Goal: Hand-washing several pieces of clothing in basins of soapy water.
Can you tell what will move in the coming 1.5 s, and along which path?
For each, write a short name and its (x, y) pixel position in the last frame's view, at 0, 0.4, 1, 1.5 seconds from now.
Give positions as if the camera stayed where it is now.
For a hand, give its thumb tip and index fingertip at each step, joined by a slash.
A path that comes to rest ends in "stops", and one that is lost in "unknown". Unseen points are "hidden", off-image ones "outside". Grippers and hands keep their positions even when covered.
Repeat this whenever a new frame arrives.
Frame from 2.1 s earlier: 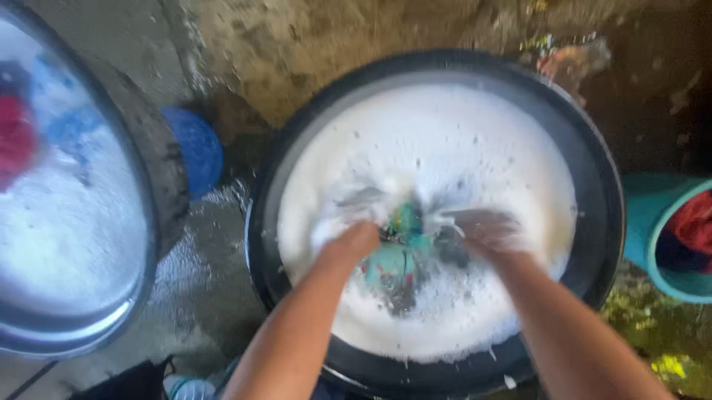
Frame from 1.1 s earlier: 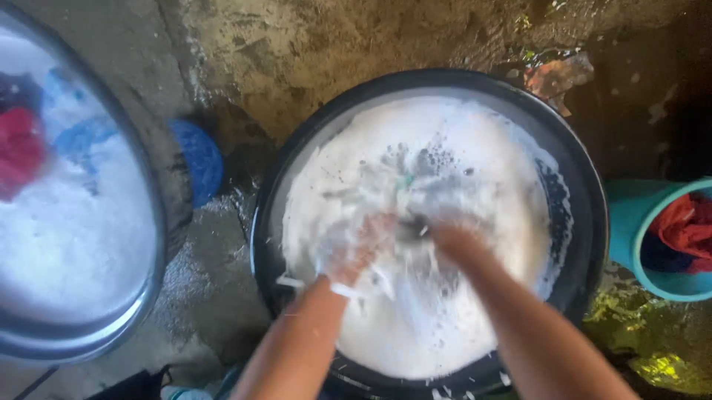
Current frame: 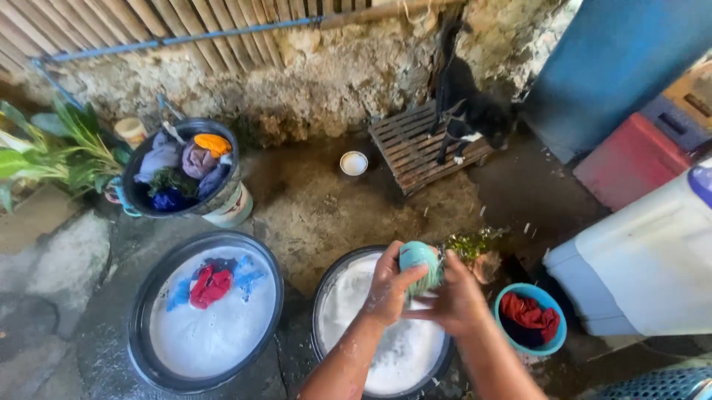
teal cartoon-print garment: (421, 267) (399, 257) (430, 253) (370, 253)
left hand: (421, 269)/(422, 253) (398, 230)/(373, 220) (451, 223)/(437, 241) (381, 231)/(373, 250)
right hand: (449, 254)/(419, 260) (422, 244)/(406, 240) (406, 280)/(407, 259) (371, 304)/(375, 271)

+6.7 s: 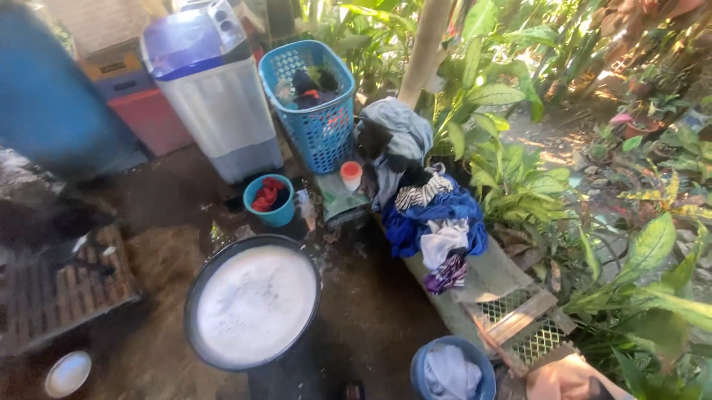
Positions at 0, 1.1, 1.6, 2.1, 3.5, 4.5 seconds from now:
small black garment: (327, 80) (327, 80) (323, 90) (294, 47) (262, 290) (223, 267)

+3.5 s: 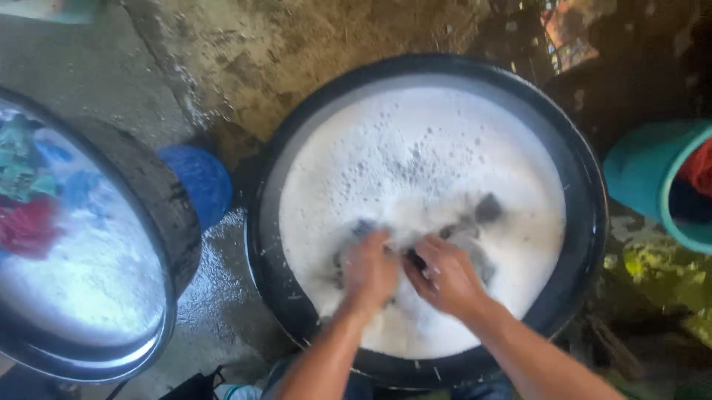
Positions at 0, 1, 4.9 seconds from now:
small black garment: (428, 251) (476, 336) hidden
left hand: (391, 252)/(389, 245) (438, 388)/(404, 329) unknown
right hand: (422, 267)/(426, 260) outside unknown

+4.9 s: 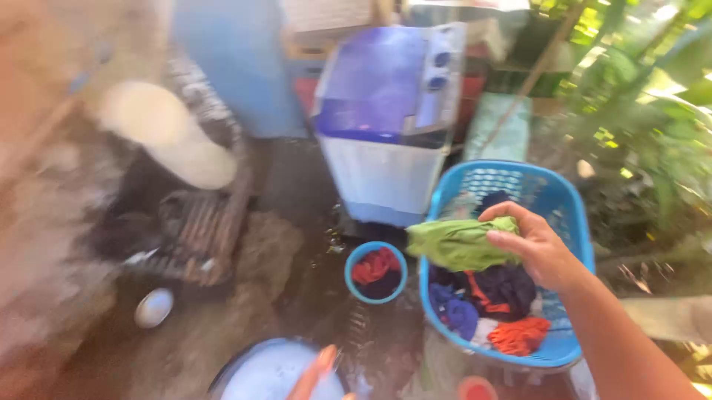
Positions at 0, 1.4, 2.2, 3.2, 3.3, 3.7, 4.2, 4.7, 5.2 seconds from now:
lime green garment: (462, 243) outside outside outside outside outside outside (287, 366) outside
right hand: (488, 237)/(481, 224) outside outside outside/(245, 393) outside/(264, 382) outside/(320, 398) (371, 326)/(370, 320) (314, 382)/(303, 377) outside

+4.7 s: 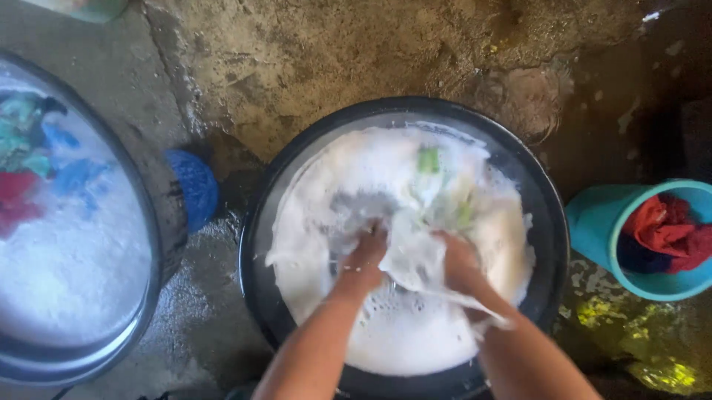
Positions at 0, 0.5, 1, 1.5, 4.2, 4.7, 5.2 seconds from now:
lime green garment: (436, 194) (411, 226) (661, 226) (470, 181) hidden hidden hidden

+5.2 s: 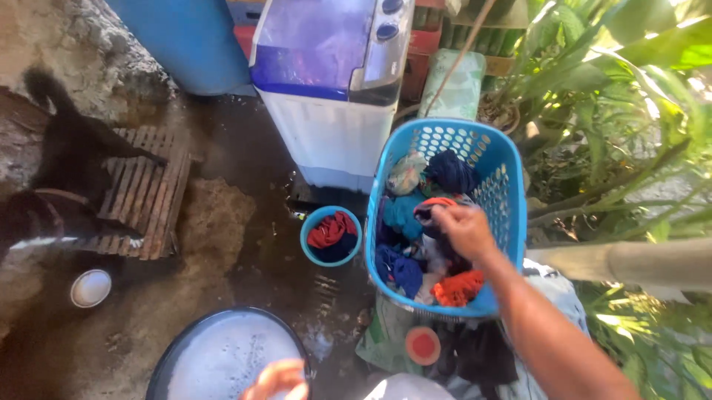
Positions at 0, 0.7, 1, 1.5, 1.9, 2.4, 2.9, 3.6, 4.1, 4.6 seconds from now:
dark garment with orange trim: (445, 228) outside outside (228, 387) outside outside (248, 356) outside outside outside
left hand: (307, 385)/(300, 361) outside outside outside/(218, 396) outside outside (238, 385)/(227, 376) outside outside outside
right hand: (430, 218)/(437, 230) outside outside (253, 375)/(237, 354) (262, 372)/(252, 365) (243, 383)/(214, 397) (248, 370)/(246, 357) outside outside outside

